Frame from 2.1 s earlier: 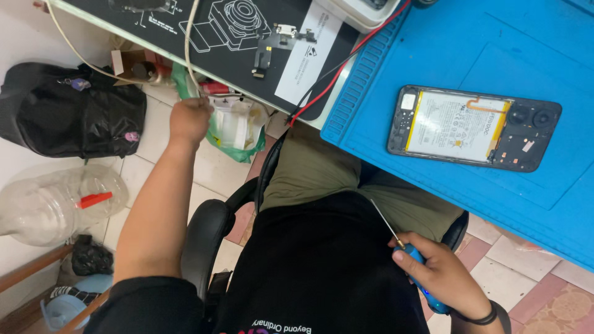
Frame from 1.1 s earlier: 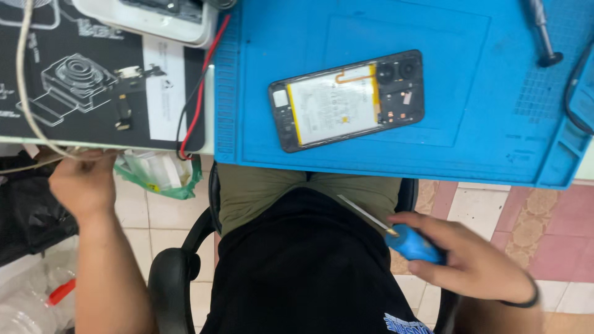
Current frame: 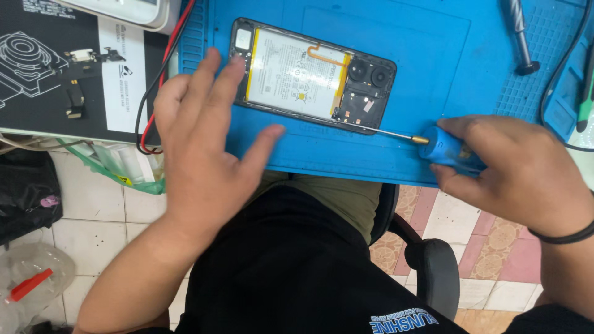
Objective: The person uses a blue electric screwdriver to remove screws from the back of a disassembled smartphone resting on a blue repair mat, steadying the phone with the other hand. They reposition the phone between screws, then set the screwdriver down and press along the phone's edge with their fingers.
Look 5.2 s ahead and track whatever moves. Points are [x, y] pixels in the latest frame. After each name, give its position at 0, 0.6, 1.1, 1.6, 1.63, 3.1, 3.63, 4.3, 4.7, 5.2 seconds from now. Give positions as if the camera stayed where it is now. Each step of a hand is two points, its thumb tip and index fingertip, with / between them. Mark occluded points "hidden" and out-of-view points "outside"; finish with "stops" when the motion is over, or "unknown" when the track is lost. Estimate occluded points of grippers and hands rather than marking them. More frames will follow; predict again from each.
blue electric screwdriver: [444, 148] [430, 157] [428, 163] [432, 163] [432, 162] [426, 161] [419, 161] [409, 158] [412, 159] [401, 168]
left hand: [279, 126]/[232, 61] [312, 133]/[262, 67] [311, 132]/[247, 57] [314, 131]/[249, 57] [313, 132]/[249, 57] [313, 127]/[249, 63] [314, 128]/[251, 62] [310, 128]/[259, 61] [314, 130]/[262, 65] [316, 130]/[263, 74]
right hand: [441, 172]/[447, 127] [428, 172]/[437, 137] [422, 179]/[435, 142] [429, 179]/[443, 144] [429, 179]/[442, 144] [420, 177]/[432, 145] [415, 176]/[424, 145] [405, 173]/[414, 139] [408, 175]/[417, 139] [396, 183]/[408, 146]

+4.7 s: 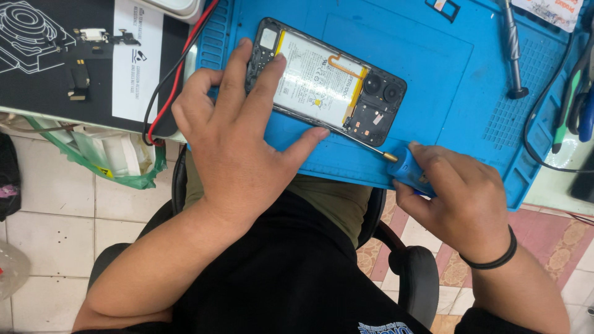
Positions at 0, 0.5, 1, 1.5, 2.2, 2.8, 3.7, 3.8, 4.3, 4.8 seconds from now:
blue electric screwdriver: [407, 168] [398, 176] [401, 180] [405, 182] [394, 200] [399, 200] [412, 174] stops
opened smartphone with exposed battery: [325, 82] [326, 83] [328, 87] [328, 91] [329, 103] stops
left hand: [320, 132]/[277, 64] [322, 133]/[277, 73] [326, 141]/[277, 79] [328, 143]/[280, 87] [314, 147]/[266, 88] [302, 147]/[266, 99] [333, 149]/[278, 84] stops
right hand: [402, 182]/[414, 149] [391, 190]/[406, 155] [393, 193]/[408, 158] [401, 194]/[412, 161] [389, 213]/[402, 179] [390, 209]/[405, 179] [411, 184]/[415, 153] stops

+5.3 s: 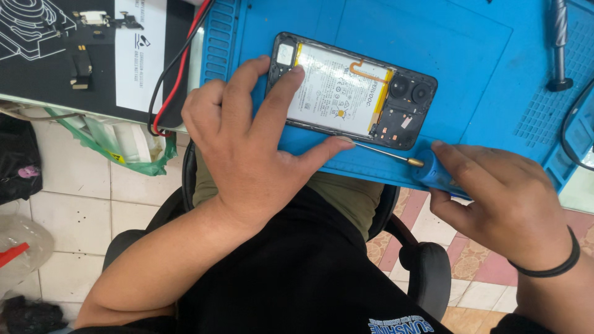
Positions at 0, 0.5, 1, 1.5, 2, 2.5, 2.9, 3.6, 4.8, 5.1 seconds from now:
blue electric screwdriver: [433, 171] [431, 170] [429, 170] [429, 167] [432, 166] [433, 166] [433, 164] [428, 165] [451, 168] [461, 174]
left hand: [348, 139]/[291, 72] [350, 141]/[292, 75] [351, 141]/[291, 77] [345, 139]/[289, 74] [348, 139]/[292, 76] [349, 142]/[293, 77] [349, 143]/[292, 80] [350, 141]/[291, 79] [324, 120]/[287, 72] [315, 113]/[287, 84]
right hand: [439, 189]/[436, 147] [437, 190]/[436, 147] [435, 189]/[435, 143] [433, 188]/[433, 138] [437, 185]/[435, 136] [437, 186]/[436, 135] [437, 184]/[436, 134] [431, 185]/[429, 136] [446, 190]/[451, 144] [453, 196]/[464, 149]

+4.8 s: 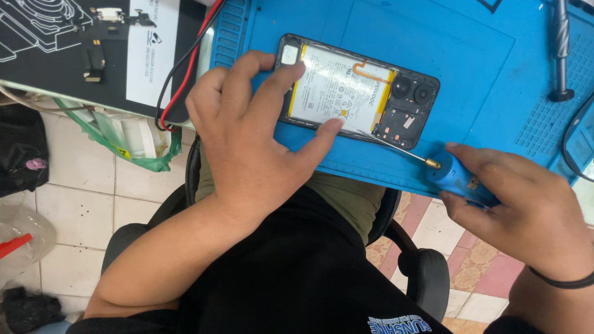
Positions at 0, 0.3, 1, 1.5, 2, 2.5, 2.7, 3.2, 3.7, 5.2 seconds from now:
blue electric screwdriver: [453, 174] [463, 181] [470, 194] [469, 207] [388, 273] [338, 261] [331, 264] [338, 252] [359, 260] [326, 243]
left hand: [328, 122]/[294, 74] [319, 115]/[294, 86] [343, 187]/[333, 132] [329, 180]/[299, 130] [310, 264]/[311, 243] [276, 246]/[276, 241] [263, 253]/[262, 248] [148, 148]/[141, 156] [125, 94]/[103, 74] [272, 129]/[259, 116]
right hand: [447, 197]/[454, 150] [454, 202]/[466, 156] [453, 211]/[476, 166] [449, 222]/[477, 177] [388, 296]/[371, 248] [330, 275]/[319, 248] [325, 280]/[312, 253] [329, 267]/[321, 240] [349, 276]/[338, 243] [314, 260]/[305, 228]

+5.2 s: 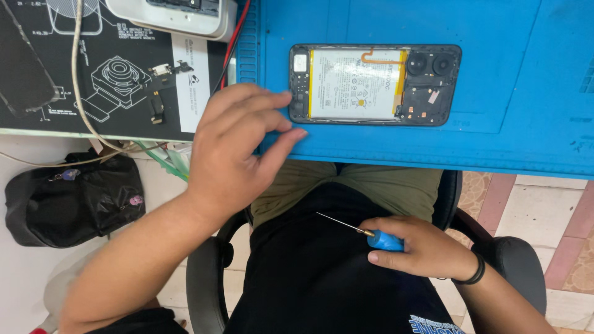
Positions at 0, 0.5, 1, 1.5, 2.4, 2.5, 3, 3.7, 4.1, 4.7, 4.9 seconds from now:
blue electric screwdriver: [382, 240] [383, 240] [394, 237] [410, 225] hidden hidden hidden hidden hidden hidden hidden
left hand: [298, 133]/[284, 124] [300, 130]/[310, 111] [313, 203]/[302, 198] [204, 149]/[191, 149] [212, 150]/[207, 156] [213, 151]/[209, 155] [229, 153]/[223, 158] [343, 226]/[341, 192] [347, 123]/[325, 32] [345, 129]/[325, 56] [350, 137]/[334, 62]
right hand: [371, 259]/[358, 228] [372, 258]/[362, 229] [382, 255]/[371, 225] [406, 247]/[389, 213] outside outside unknown

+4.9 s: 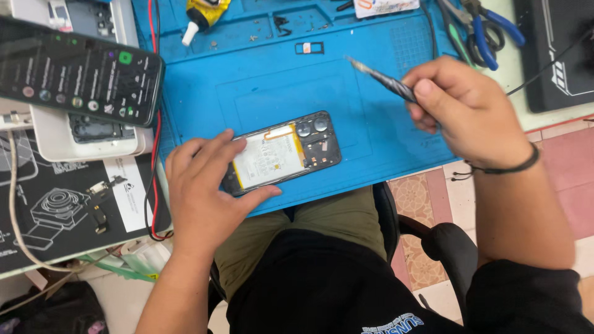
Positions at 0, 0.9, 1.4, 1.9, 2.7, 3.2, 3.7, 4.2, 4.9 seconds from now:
opened smartphone with exposed battery: [279, 153] [242, 159] [252, 159] [259, 159] [257, 159] [255, 158] [269, 156] [271, 156] [281, 153]
silver precision screwdriver: [397, 87] [263, 118] [248, 133] [239, 135] [236, 136] [241, 135] [245, 134] [250, 133] [269, 109]
left hand: [275, 193]/[240, 143] [293, 201]/[205, 120] [285, 195]/[204, 121] [284, 196]/[243, 128] [284, 195]/[232, 125] [272, 197]/[168, 122] [276, 194]/[176, 124] [278, 193]/[194, 126] [278, 194]/[200, 120]
right hand: [414, 91]/[405, 85] [275, 110]/[275, 105] [283, 134]/[279, 122] [272, 131]/[266, 122] [268, 136]/[264, 121] [297, 127]/[260, 109] [249, 130]/[255, 110] [270, 126]/[270, 110] [267, 113]/[277, 98]

